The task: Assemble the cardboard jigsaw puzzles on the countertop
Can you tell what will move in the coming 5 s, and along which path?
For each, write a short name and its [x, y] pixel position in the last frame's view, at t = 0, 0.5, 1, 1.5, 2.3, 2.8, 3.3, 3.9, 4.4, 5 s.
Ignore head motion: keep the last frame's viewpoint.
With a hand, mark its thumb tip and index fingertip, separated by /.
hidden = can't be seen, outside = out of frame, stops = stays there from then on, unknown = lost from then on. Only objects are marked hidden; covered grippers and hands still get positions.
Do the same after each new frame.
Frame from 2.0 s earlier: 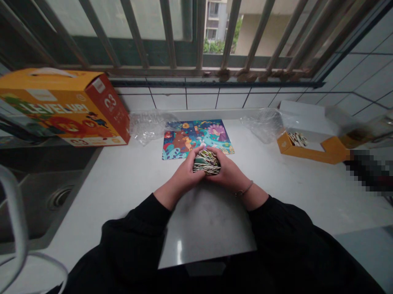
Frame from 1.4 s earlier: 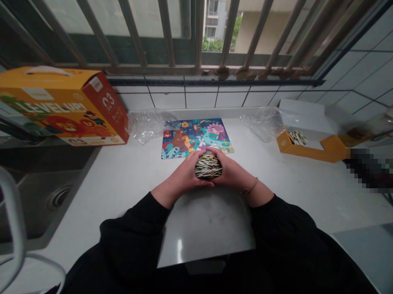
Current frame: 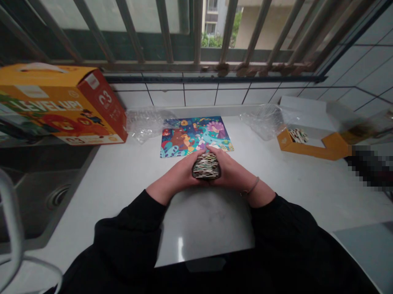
bunch of colorful jigsaw pieces: [206, 167] [206, 168] [204, 164] [206, 164] [204, 167] [210, 165] [223, 172] [228, 172] [232, 169] [232, 169]
left hand: [210, 185]/[209, 152] [207, 183]/[207, 159] [211, 171]/[207, 154] [205, 154]/[202, 160] [210, 173]/[215, 153] [211, 174]/[213, 158] [208, 173]/[210, 157] [220, 176]/[222, 159] [215, 174]/[217, 160] [207, 173]/[209, 159]
right hand: [204, 184]/[204, 146] [207, 188]/[203, 151] [207, 163]/[206, 153] [210, 153]/[208, 157] [200, 165]/[196, 149] [219, 160]/[216, 153] [247, 162]/[252, 151] [233, 172]/[229, 158] [270, 174]/[273, 158] [274, 174]/[278, 158]

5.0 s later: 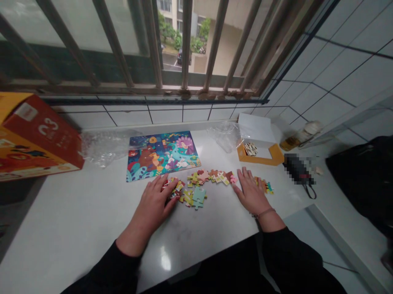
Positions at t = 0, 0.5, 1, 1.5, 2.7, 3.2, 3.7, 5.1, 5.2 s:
bunch of colorful jigsaw pieces: [200, 186] [198, 187] [195, 188] [192, 189] [193, 191] [192, 191] [194, 188] [201, 182] [202, 182]
right hand: [234, 185]/[237, 170] [222, 184]/[225, 168] [213, 184]/[217, 166] [203, 190]/[201, 172] [206, 207]/[204, 186] [201, 194]/[203, 174] [211, 199]/[213, 179] [238, 184]/[243, 170] [247, 181]/[255, 170]

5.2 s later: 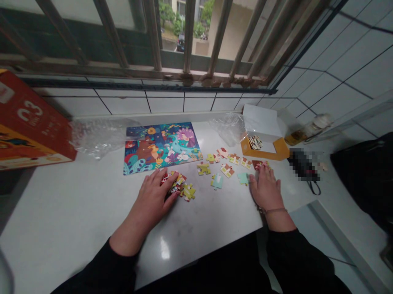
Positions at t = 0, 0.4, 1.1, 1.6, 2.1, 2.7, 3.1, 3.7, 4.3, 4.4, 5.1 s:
bunch of colorful jigsaw pieces: [203, 176] [202, 176] [199, 177] [176, 189] [177, 189] [175, 190] [176, 191] [178, 189] [175, 189] [172, 188] [176, 189]
left hand: [176, 191]/[177, 175] [176, 191]/[177, 174] [178, 196]/[178, 177] [164, 209]/[165, 187] [140, 206]/[136, 186] [152, 211]/[152, 188] [145, 209]/[144, 187] [152, 204]/[144, 182] [165, 200]/[159, 177] [169, 203]/[165, 180] [154, 250]/[152, 218]
right hand: [250, 176]/[258, 165] [254, 182]/[259, 170] [207, 203]/[211, 178] [177, 212]/[174, 188] [194, 196]/[202, 175] [195, 195]/[195, 177] [197, 195]/[201, 174] [194, 192]/[199, 172] [183, 198]/[185, 176] [178, 208]/[175, 185] [187, 251]/[180, 220]

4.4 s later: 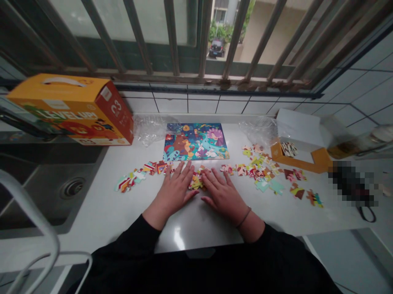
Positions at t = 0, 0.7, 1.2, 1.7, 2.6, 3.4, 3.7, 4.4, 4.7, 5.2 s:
bunch of colorful jigsaw pieces: [200, 177] [204, 179] [206, 177] [205, 177] [200, 177] [201, 175] [202, 177] [204, 176] [205, 174] [209, 170]
left hand: [196, 189]/[195, 169] [182, 224]/[184, 197] [193, 212]/[195, 191] [182, 210]/[184, 190] [175, 203]/[176, 186] [136, 214]/[128, 196] [134, 218]/[125, 200] [150, 217]/[150, 194] [166, 214]/[166, 192] [181, 218]/[179, 199]
right hand: [204, 195]/[203, 175] [209, 233]/[205, 205] [197, 221]/[197, 192] [194, 218]/[192, 191] [201, 200]/[200, 179] [135, 196]/[135, 177] [130, 197]/[123, 185] [172, 222]/[171, 195] [203, 232]/[200, 207] [229, 198]/[238, 180]

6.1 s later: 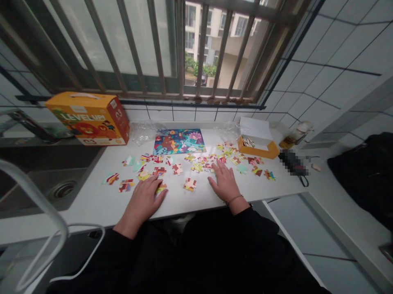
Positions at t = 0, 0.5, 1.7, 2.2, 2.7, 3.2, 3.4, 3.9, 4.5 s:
pink and red jigsaw piece with yellow edge: [190, 185] [190, 185] [190, 185] [190, 185] [190, 185] [190, 185] [190, 185] [181, 178] [176, 173]
red and orange patterned jigsaw piece: hidden [210, 167] [210, 167] [210, 167] [210, 167] [210, 167] [209, 167] [205, 177] [201, 181]
right hand: [210, 178]/[212, 166] [223, 176]/[224, 170] [230, 172]/[231, 168] [231, 173]/[232, 170] [231, 173]/[232, 170] [207, 182]/[204, 179] [203, 180]/[203, 169] [203, 180]/[202, 179] [221, 162]/[217, 160]

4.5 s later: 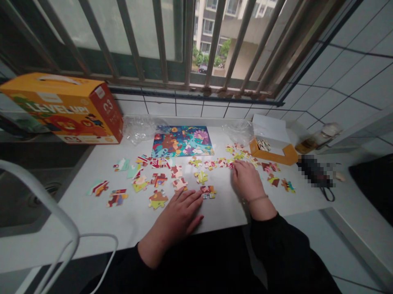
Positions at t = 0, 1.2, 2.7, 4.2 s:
red and orange patterned jigsaw piece: [208, 192] [206, 208] stops
dark red jigsaw piece with white stripes: [233, 166] [199, 189] [199, 197] [199, 194]
left hand: [200, 216]/[206, 201] [199, 215]/[202, 209] [199, 214]/[200, 211] [171, 191]/[173, 186]
right hand: [233, 170]/[228, 167] [198, 184]/[201, 184] [195, 195]/[197, 192] [206, 182]/[207, 183]

